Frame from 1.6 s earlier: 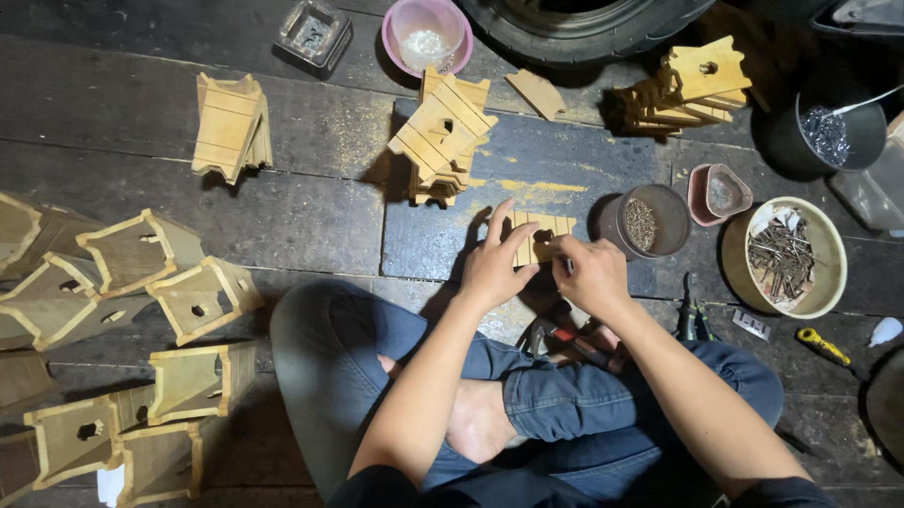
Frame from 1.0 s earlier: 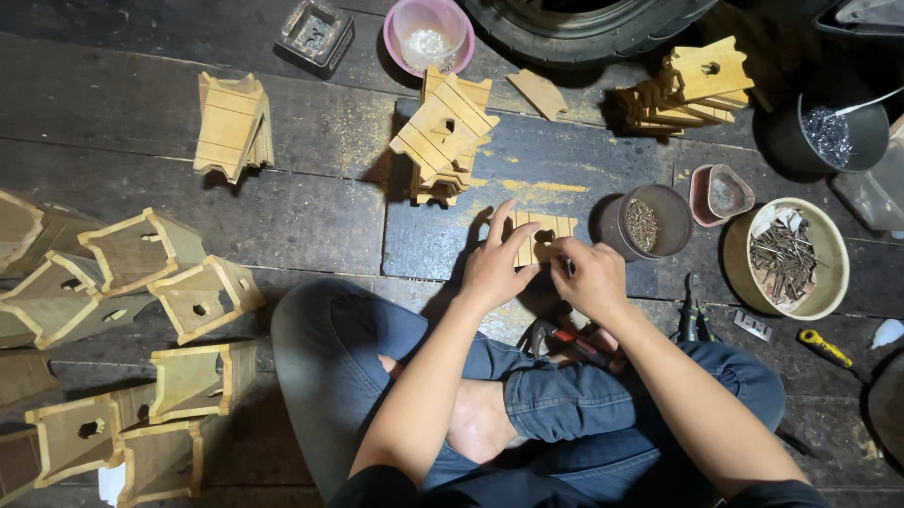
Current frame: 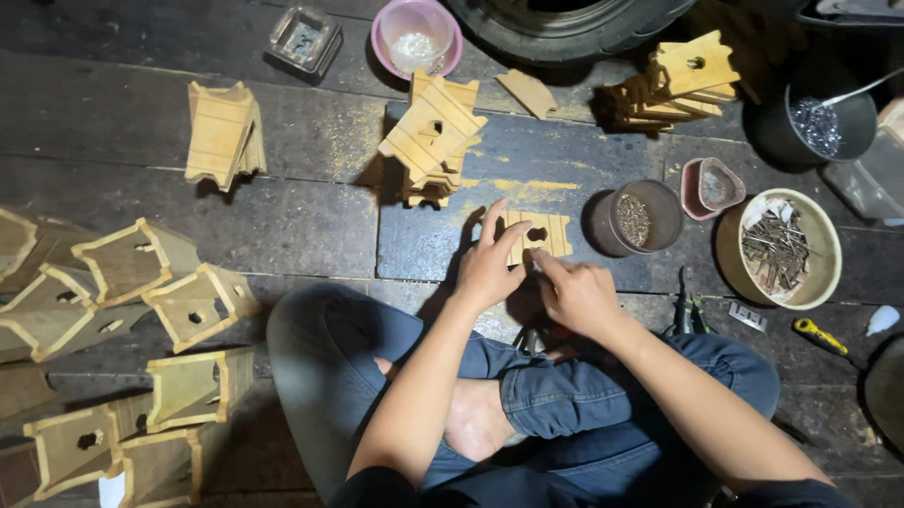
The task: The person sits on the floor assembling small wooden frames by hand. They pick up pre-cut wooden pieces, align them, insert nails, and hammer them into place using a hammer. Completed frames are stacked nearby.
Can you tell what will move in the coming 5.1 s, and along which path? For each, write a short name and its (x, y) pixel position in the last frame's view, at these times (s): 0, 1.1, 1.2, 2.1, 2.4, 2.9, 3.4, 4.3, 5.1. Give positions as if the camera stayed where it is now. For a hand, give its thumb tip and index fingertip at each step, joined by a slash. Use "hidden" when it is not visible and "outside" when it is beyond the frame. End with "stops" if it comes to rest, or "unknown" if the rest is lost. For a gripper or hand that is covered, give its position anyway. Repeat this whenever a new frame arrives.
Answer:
claw hammer with red and black handle: (548, 339) (600, 270) (593, 265) (607, 265) (632, 259) (617, 266) (578, 273) (577, 263) (572, 267)
left hand: (522, 272)/(532, 229) (539, 262)/(525, 228) (538, 264)/(523, 226) (533, 262)/(523, 231) stops
right hand: (543, 282)/(535, 257) (581, 280)/(585, 265) (577, 276)/(581, 259) (592, 284)/(597, 266) (616, 273)/(620, 250) (603, 286)/(605, 268) (574, 289)/(578, 272) (575, 277)/(576, 264) (571, 278)/(571, 270)

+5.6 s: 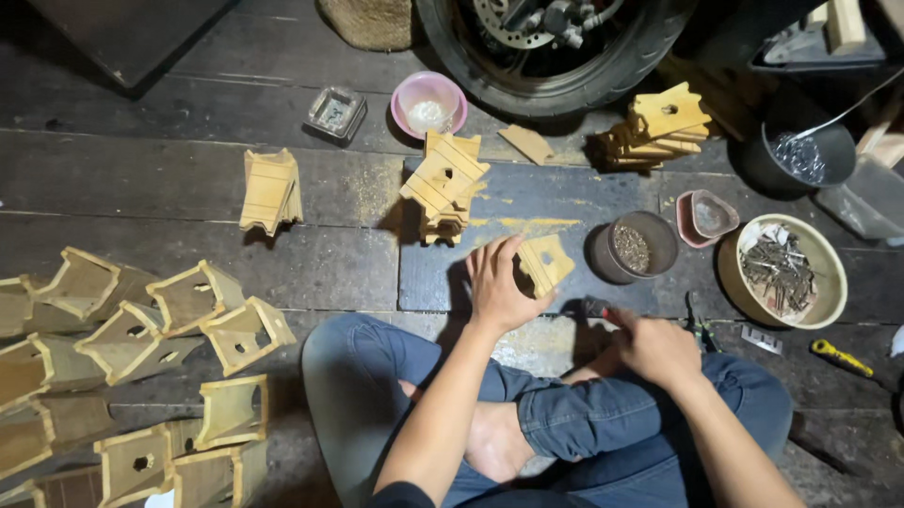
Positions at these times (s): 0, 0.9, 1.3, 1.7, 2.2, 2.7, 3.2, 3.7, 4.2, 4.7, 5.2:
assembled wooden frame: (541, 267) (595, 317) (411, 292) (82, 265) (136, 229) (140, 242) stops
claw hammer with red and black handle: (605, 312) (585, 331) (576, 340) (572, 334) (592, 340) (576, 333) (600, 323) stops
wooden panel with cut-out hole: (445, 175) (445, 175) (445, 175) (445, 175) (445, 175) (445, 175) (462, 157) (460, 152) (537, 240) (577, 271) (586, 288)
wooden panel with cut-out hole: hidden hidden hidden hidden hidden hidden hidden hidden (547, 239) (589, 269) (599, 287)
left hand: (550, 291)/(520, 236) (578, 353)/(574, 270) (444, 321)/(407, 289) (132, 238)/(129, 289) (171, 221)/(143, 240) (179, 201)/(147, 191) (479, 186)/(444, 142) (480, 167)/(440, 134) (567, 252)/(512, 196) (616, 328)/(579, 227) (636, 353)/(595, 244)
right hand: (616, 335)/(611, 318) (584, 348)/(608, 267) (576, 384)/(571, 335) (580, 354)/(577, 327) (601, 360)/(586, 334) (587, 347)/(581, 335) (572, 337)/(569, 318) (582, 317)/(575, 306) (566, 272)/(554, 237) (570, 327)/(576, 272) (579, 346)/(586, 283)

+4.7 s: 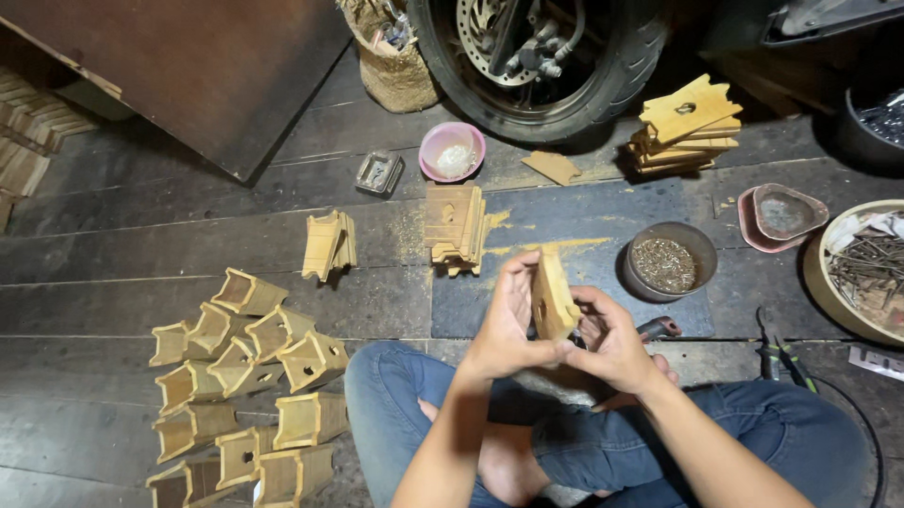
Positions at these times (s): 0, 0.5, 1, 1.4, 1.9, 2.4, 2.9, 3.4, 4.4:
wooden panel with cut-out hole: (549, 296) (546, 314) (544, 328) (533, 302) (561, 262) (561, 217) stops
wooden panel with cut-out hole: (561, 294) (558, 313) (558, 326) (541, 299) hidden hidden hidden hidden hidden
plain grooved wooden panel: (322, 246) (322, 246) (322, 246) (322, 246) (322, 246) (323, 238) (331, 238) (299, 227) (446, 286)
left hand: (572, 353)/(538, 255) (572, 379)/(538, 273) (592, 391)/(545, 287) (566, 324)/(508, 270) (401, 242)/(371, 231) (335, 254)/(313, 242) (344, 240)/(314, 224) (318, 234)/(293, 235) (455, 286)/(442, 264)
right hand: (557, 352)/(563, 296) (555, 371)/(563, 307) (559, 385)/(566, 313) (547, 377)/(550, 311) (568, 282)/(583, 258) (564, 230)/(580, 225) (561, 246)/(582, 220) (547, 283)/(547, 264) (490, 322)/(490, 273)

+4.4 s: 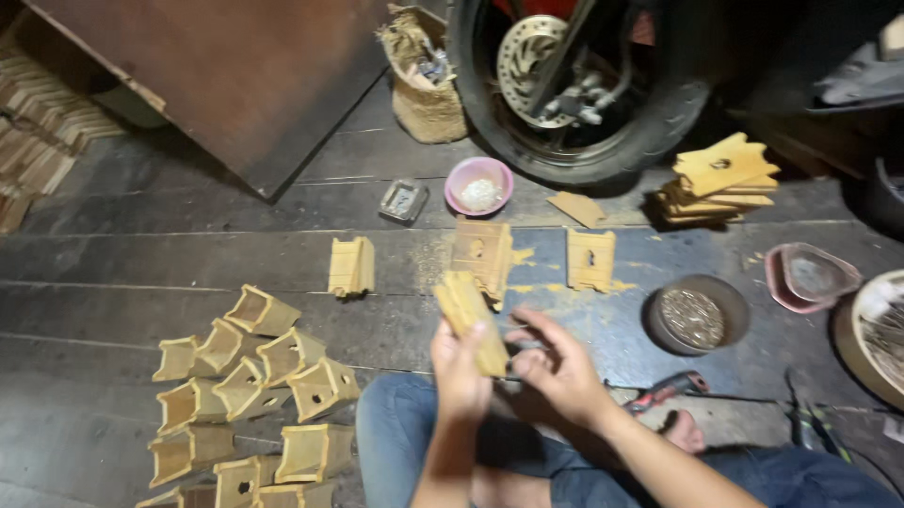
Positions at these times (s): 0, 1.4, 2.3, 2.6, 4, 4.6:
plain grooved wooden panel: (472, 323) (554, 309) (554, 293) (559, 309) (552, 363) (526, 348)
plain grooved wooden panel: hidden (363, 278) (419, 285) (536, 305) (536, 354) (512, 344)
left hand: (482, 324)/(469, 300) (390, 283)/(348, 275) (429, 287)/(413, 261) (571, 354)/(530, 291) (553, 372)/(541, 318) (491, 323)/(526, 306)
right hand: (519, 365)/(518, 313) (566, 359)/(571, 318) (568, 345)/(573, 311) (567, 376)/(570, 338) (576, 429)/(593, 371) (556, 412)/(571, 358)

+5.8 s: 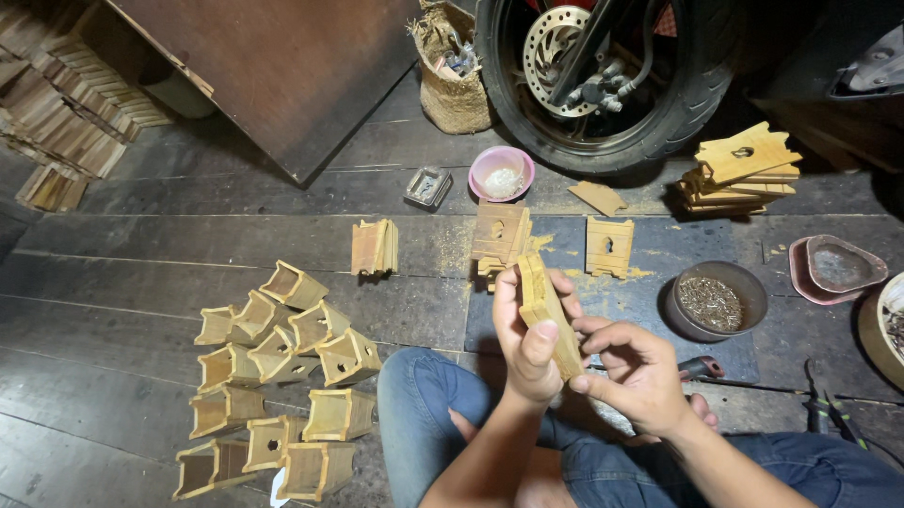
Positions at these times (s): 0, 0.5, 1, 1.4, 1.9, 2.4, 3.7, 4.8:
wooden panel with cut-out hole: (609, 247) (609, 247) (611, 243) (598, 230) (574, 271) (524, 313) (589, 312) (585, 307)
plain grooved wooden panel: (551, 317) (601, 277) (620, 309) (644, 293) (633, 312) (600, 334) (601, 333) (590, 330)
plain grooved wooden panel: (537, 313) (593, 285) (612, 313) (621, 291) (625, 281) stops
left hand: (550, 324)/(540, 278) (621, 290)/(577, 256) (614, 255)/(577, 233) (606, 252)/(584, 215) (577, 300)/(569, 274) (522, 332)/(527, 341) (593, 337)/(590, 314) (565, 330)/(557, 323)
right hand: (576, 386)/(588, 353) (596, 322)/(603, 270) (608, 322)/(632, 308) (626, 293)/(645, 292) (636, 295)/(647, 289) (611, 328)/(610, 318) (621, 338)/(618, 329) (627, 331)/(621, 328)

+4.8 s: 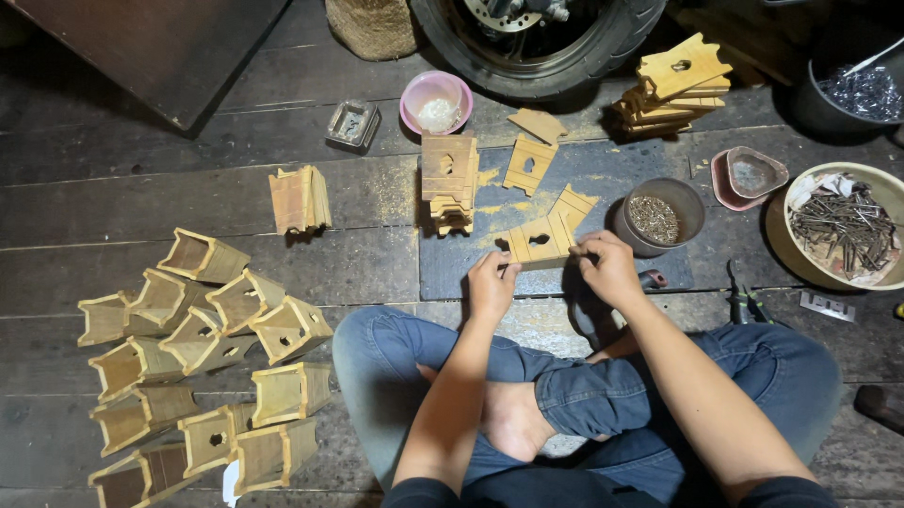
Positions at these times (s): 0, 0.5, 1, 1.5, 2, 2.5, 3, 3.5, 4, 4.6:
plain grooved wooden panel: (544, 262) (545, 264) (546, 263) (546, 262) (563, 259) (565, 261) hidden hidden hidden hidden
left hand: (518, 266)/(510, 259) (517, 267)/(507, 261) (520, 266)/(510, 260) (520, 266)/(508, 259) (551, 263)/(549, 257) (551, 263)/(543, 265) (552, 265)/(542, 265) (550, 261)/(541, 265) stops
right hand: (580, 258)/(575, 256) (579, 256)/(577, 250) (582, 256)/(580, 253) (582, 257)/(581, 255) (585, 260)/(586, 260) (592, 259)/(588, 249) (588, 260)/(583, 256) (650, 205)/(645, 192) (660, 218)/(657, 217) (651, 216)/(648, 202)

